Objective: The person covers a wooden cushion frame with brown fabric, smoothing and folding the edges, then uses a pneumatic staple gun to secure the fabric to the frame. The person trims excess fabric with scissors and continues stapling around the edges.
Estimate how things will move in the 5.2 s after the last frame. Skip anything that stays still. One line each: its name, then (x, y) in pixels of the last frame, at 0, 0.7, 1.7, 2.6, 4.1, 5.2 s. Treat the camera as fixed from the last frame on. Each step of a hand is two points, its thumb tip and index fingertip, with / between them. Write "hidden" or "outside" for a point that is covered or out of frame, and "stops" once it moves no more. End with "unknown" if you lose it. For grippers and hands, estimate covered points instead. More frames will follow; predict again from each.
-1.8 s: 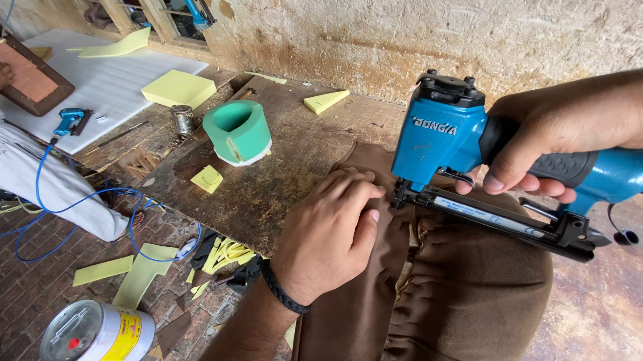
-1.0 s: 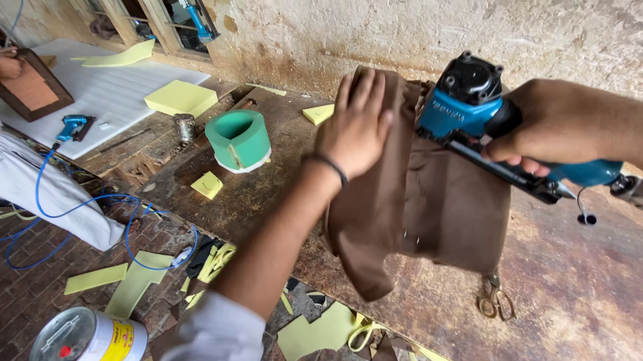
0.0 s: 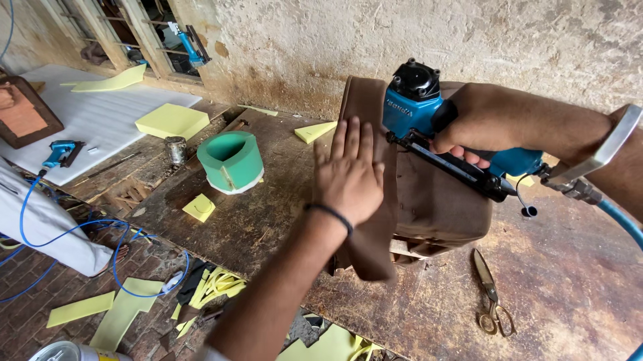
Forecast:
blue pneumatic staple gun: (447, 130) (439, 146) (476, 216) (387, 304) (362, 233) (370, 267)
wooden cushion frame covered in brown fabric: (412, 180) (401, 172) (395, 163) (398, 133) (383, 131) (381, 135)
left hand: (377, 161)/(363, 122) (378, 207)/(367, 121) (379, 187)/(376, 108) (331, 142)/(357, 120) (366, 155)/(358, 106) (371, 165)/(363, 115)
right hand: (436, 150)/(453, 149) (433, 173)/(461, 176) (459, 237)/(457, 219) (379, 321)/(381, 289) (368, 174)/(397, 171) (352, 276)/(361, 274)

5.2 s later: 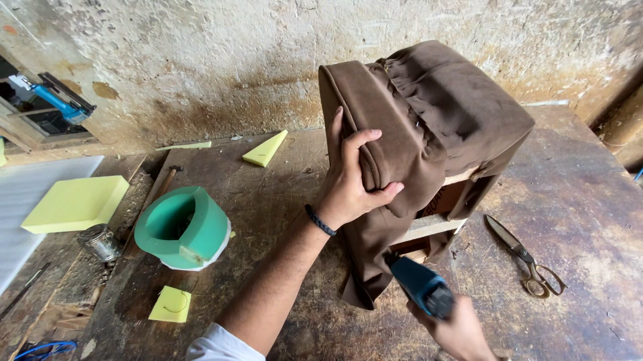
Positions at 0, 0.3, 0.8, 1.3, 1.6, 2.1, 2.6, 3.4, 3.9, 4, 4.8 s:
blue pneumatic staple gun: (424, 288) (438, 246) (428, 233) (463, 228) (470, 232) (468, 240) (466, 300) (470, 304) stops
wooden cushion frame covered in brown fabric: (417, 150) (415, 152) (416, 154) (418, 158) (420, 154) (416, 150) (428, 141) (419, 167) (427, 155) (420, 156) (427, 146)
large brass-handled scissors: (524, 258) (524, 258) (524, 258) (524, 258) (524, 258) (524, 258) (524, 258) (524, 256) (532, 214) (508, 193) (466, 187)
left hand: (402, 186)/(374, 129) (406, 195)/(374, 128) (405, 198)/(376, 126) (397, 194)/(376, 127) (397, 200)/(373, 124) (396, 196)/(359, 130) (378, 192)/(346, 181) (369, 199)/(359, 199) (399, 205)/(389, 204) (399, 209)/(385, 205) (412, 211)/(410, 214)
right hand: (414, 312)/(417, 301) (411, 260)/(415, 250) (402, 252)/(413, 245) (431, 240)/(444, 227) (435, 244)/(451, 226) (446, 262)/(452, 247) (453, 317)/(446, 286) (520, 281)/(518, 285) (563, 232)/(552, 230) (528, 200)/(530, 206) (506, 206)/(515, 191)

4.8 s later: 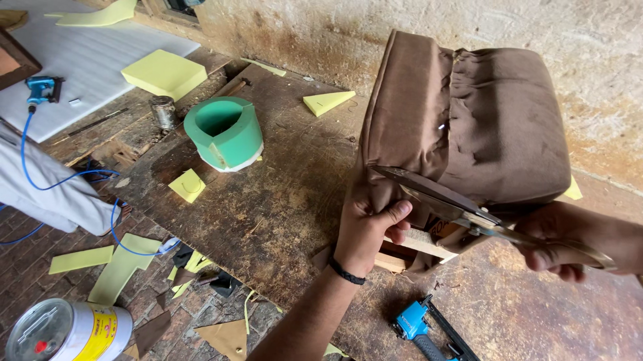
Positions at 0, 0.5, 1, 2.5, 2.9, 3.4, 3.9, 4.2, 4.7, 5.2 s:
blue pneumatic staple gun: (430, 333) (430, 333) (430, 333) (430, 333) (430, 333) (430, 333) (430, 333) (430, 333) (436, 324) (493, 329)
wooden cushion frame covered in brown fabric: (457, 150) (459, 147) (469, 151) (460, 162) (451, 149) (451, 149) (451, 149) (451, 149) (451, 149) (437, 141)
large brass-handled scissors: (484, 221) (478, 210) (464, 222) (373, 219) (377, 261) (466, 301) (526, 337) (561, 342) stops
small brown fabric offcut: hidden hidden hidden (350, 267) (316, 209) hidden hidden hidden hidden hidden
left hand: (406, 201)/(405, 204) (390, 192)/(396, 198) (388, 207)/(399, 205) (356, 223)/(356, 231) (316, 207)/(317, 208) (350, 193)/(326, 158) (464, 265)/(470, 261) (449, 279)/(453, 272) (389, 233)/(389, 227) (473, 185)/(466, 134)
right hand: (514, 264)/(536, 258) (512, 234)/(539, 247) (496, 269)/(495, 259) (395, 267)/(385, 259) (381, 294)/(385, 298) (437, 327)/(444, 333) (492, 344)/(491, 360) (487, 345)/(493, 337) (433, 347)/(437, 331) (457, 228)/(496, 194)

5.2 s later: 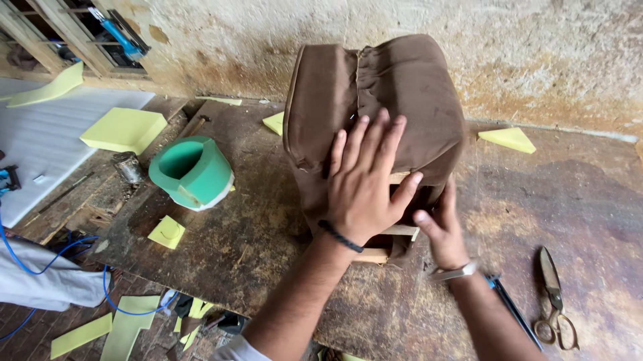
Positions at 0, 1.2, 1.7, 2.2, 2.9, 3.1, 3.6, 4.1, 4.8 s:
wooden cushion frame covered in brown fabric: (372, 140) (266, 160) (365, 122) (378, 150) (326, 149) (316, 137) (270, 94) (326, 129) (270, 106)
left hand: (411, 173)/(392, 128) (257, 175)/(246, 176) (298, 171)/(313, 163) (335, 229)/(366, 243) (270, 92)/(259, 74) (276, 89)/(273, 88) (234, 112)/(234, 114) (305, 75)/(324, 83) (281, 63)/(329, 77)
right hand: (421, 213)/(449, 169) (362, 183)/(356, 190) (451, 129)/(476, 84) (353, 212)/(350, 135) (368, 184)/(352, 152) (342, 111)/(340, 81) (325, 137)/(316, 117) (385, 121)/(384, 109) (323, 121)/(321, 111)

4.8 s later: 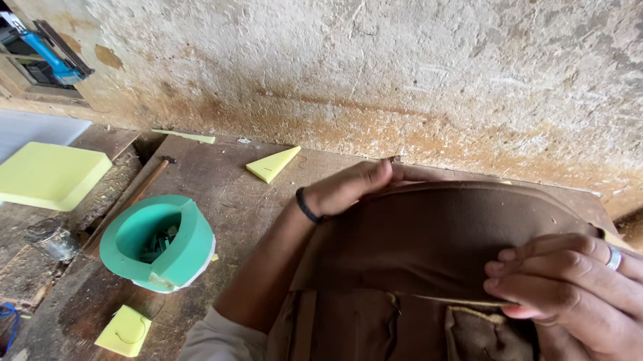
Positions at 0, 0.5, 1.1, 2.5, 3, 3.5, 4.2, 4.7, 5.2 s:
wooden cushion frame covered in brown fabric: (437, 281) (455, 287) (457, 281) outside outside outside outside outside outside
left hand: (396, 174)/(447, 189) (458, 223)/(478, 141) (445, 177)/(409, 114) outside outside outside outside outside outside
right hand: (500, 292)/(500, 279) (497, 226)/(497, 226) (487, 162)/(467, 168) outside outside outside outside outside outside/(481, 355)

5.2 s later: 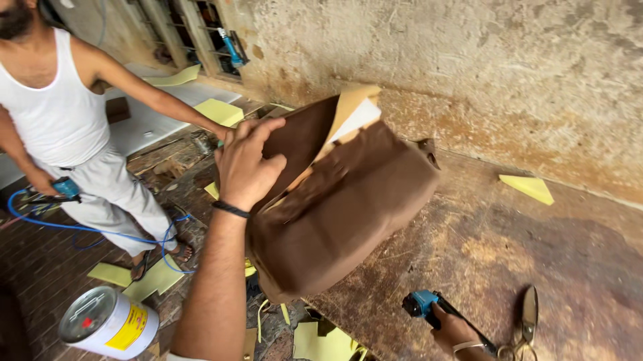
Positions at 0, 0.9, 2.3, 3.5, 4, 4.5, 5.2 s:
blue pneumatic staple gun: (437, 314) (424, 261) (424, 261) (424, 261) (424, 261) (434, 282) (404, 184)
wooden cushion frame covered in brown fabric: (337, 196) (305, 164) (320, 161) (325, 160) (331, 156) (331, 163) (326, 167)
left hand: (276, 159)/(268, 121) (303, 89)/(307, 77) (371, 96)/(355, 109) (376, 155)/(411, 123) (373, 170)/(372, 113) (364, 178)/(370, 113) (358, 185)/(371, 113)
right hand: (435, 331)/(433, 301) (366, 133)/(359, 123) (384, 217)/(380, 212) (370, 194)/(375, 183) (382, 273)/(385, 254) (422, 302)/(439, 293) (400, 235)/(403, 212)

